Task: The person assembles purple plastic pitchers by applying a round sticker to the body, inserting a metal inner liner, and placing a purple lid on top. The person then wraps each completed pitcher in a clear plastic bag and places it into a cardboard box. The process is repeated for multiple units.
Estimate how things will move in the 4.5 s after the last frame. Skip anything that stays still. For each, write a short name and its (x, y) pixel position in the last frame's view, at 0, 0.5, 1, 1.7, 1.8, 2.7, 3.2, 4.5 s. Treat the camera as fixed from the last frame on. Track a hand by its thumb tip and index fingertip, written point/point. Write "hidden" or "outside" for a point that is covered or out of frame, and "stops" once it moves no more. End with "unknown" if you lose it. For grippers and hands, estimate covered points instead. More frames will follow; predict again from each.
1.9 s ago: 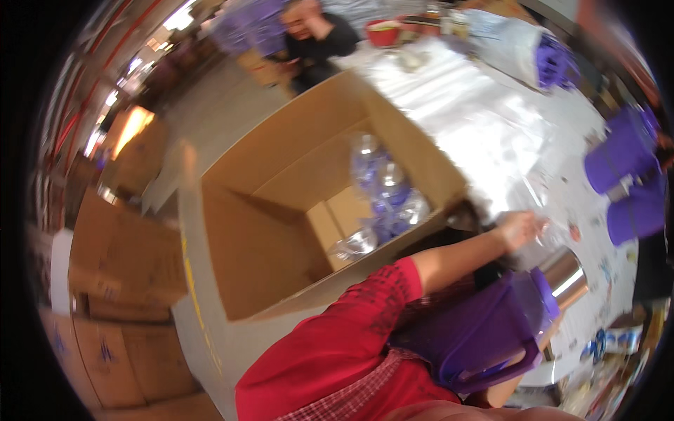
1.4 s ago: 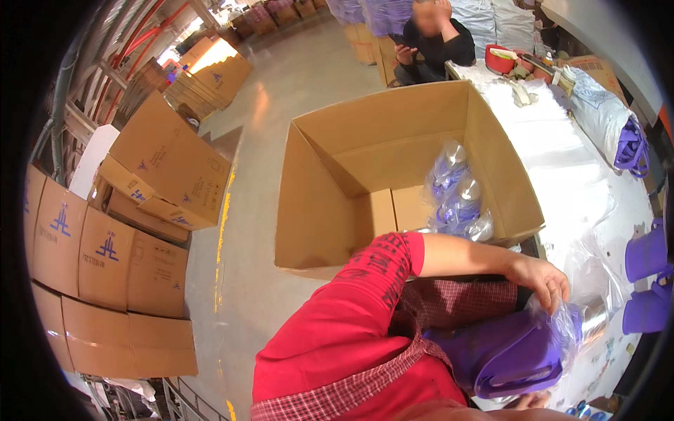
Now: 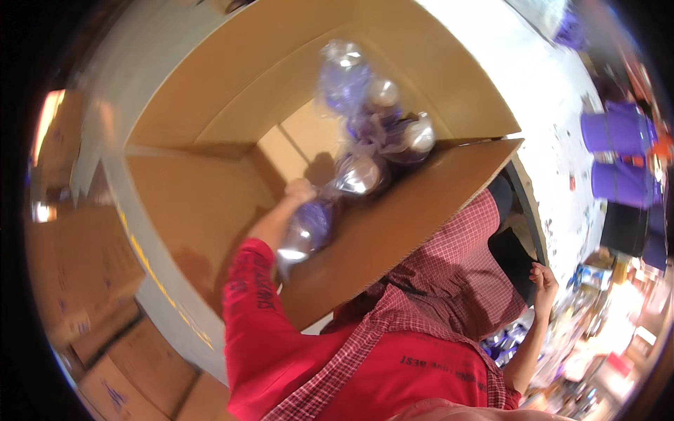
purple pitcher with steel cap: (306, 228) (338, 211) hidden hidden hidden hidden hidden hidden
clear plastic bag: (307, 226) (337, 213) hidden hidden hidden hidden hidden hidden
small blue earbud case: hidden hidden (629, 320) (606, 311) (607, 311) (612, 321) (609, 317) (597, 322)
left hand: (313, 191)/(305, 191) (375, 95)/(371, 92) unknown
right hand: (537, 267)/(534, 265) (504, 307)/(509, 301) (597, 294)/(600, 286) (601, 306)/(593, 309) (601, 306)/(593, 309) (601, 316)/(597, 315) (600, 316)/(597, 313) (592, 326)/(589, 320)

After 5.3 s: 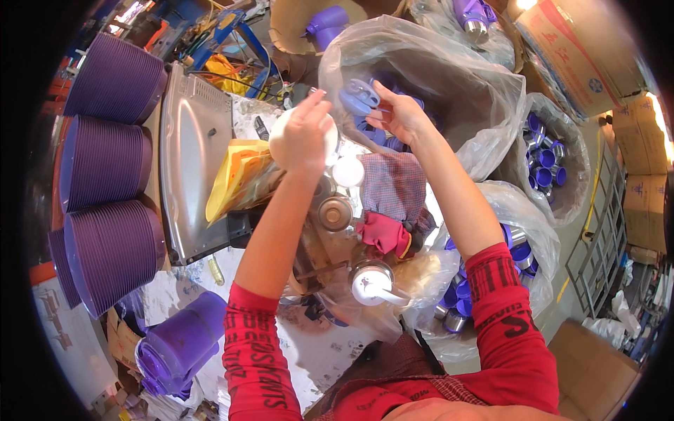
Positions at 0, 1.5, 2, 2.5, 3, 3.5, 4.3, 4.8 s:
purple pitcher: (185, 339) (185, 339) (185, 339) (185, 339) (185, 339) (185, 339) (354, 418) (358, 406)
small blue earbud case: (359, 98) (302, 135) stops
left hand: (319, 104)/(319, 92) (234, 320)/(223, 320) outside outside outside outside outside/(296, 419) (309, 393)/(290, 394)
right hand: (376, 81)/(368, 95) (347, 273)/(333, 257) (297, 402)/(289, 398) outside outside (270, 406)/(254, 410) outside (362, 341)/(359, 326)

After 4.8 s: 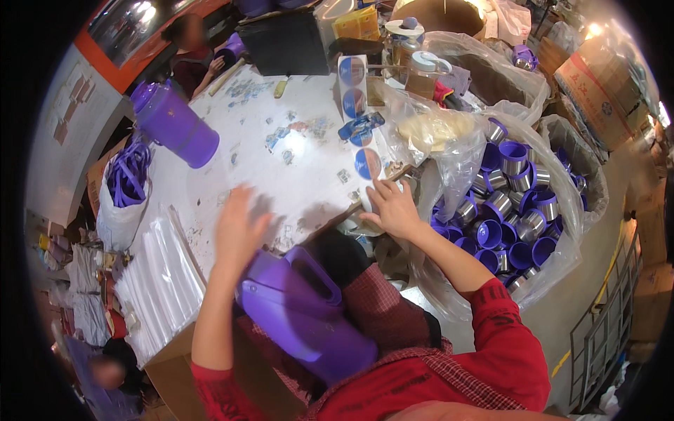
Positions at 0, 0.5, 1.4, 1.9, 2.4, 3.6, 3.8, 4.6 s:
strip of round stickers: (358, 121) (366, 145) (381, 194) (373, 174) (376, 145) stops
round blue and brown sticker: (368, 163) (374, 184) (394, 265) (392, 272) (463, 419) (335, 362) (336, 361) (315, 371)
left hand: (267, 216)/(250, 190) (380, 212)/(390, 205) (376, 277)/(369, 254) (390, 240)/(398, 249) (336, 312)/(344, 288) (328, 368)/(299, 357) (329, 366)/(300, 356) (223, 248)/(230, 232)
right hand: (366, 208)/(374, 182) (371, 136)/(360, 123) (403, 255)/(401, 231) (406, 254)/(409, 247) (468, 378)/(471, 374) (346, 351)/(352, 349) (348, 351)/(353, 349) (487, 254)/(497, 246)

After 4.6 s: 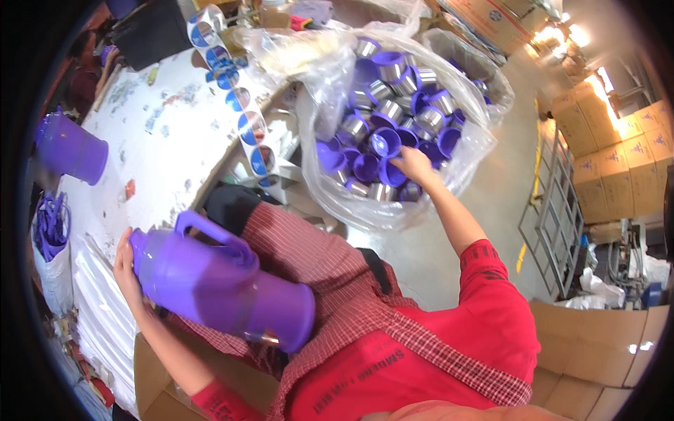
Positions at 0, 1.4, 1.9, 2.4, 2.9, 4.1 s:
purple pitcher: (225, 286) (196, 294) (212, 292) (200, 284) (209, 285) (209, 285)
steel cap with purple rim: (393, 171) (138, 251) (148, 247) (139, 247) stops
clear plastic bag: hidden hidden hidden (120, 280) (127, 241) (151, 254)
left hand: (128, 240)/(133, 226) (131, 273)/(120, 244) (146, 270)/(127, 238) (107, 266)/(106, 269) (150, 230)/(156, 223) (176, 326)/(173, 320)
right hand: (391, 162)/(399, 152) (126, 233)/(117, 224) (135, 229)/(133, 218) (121, 230)/(124, 229) (153, 212)/(155, 211) (221, 234)/(222, 231)

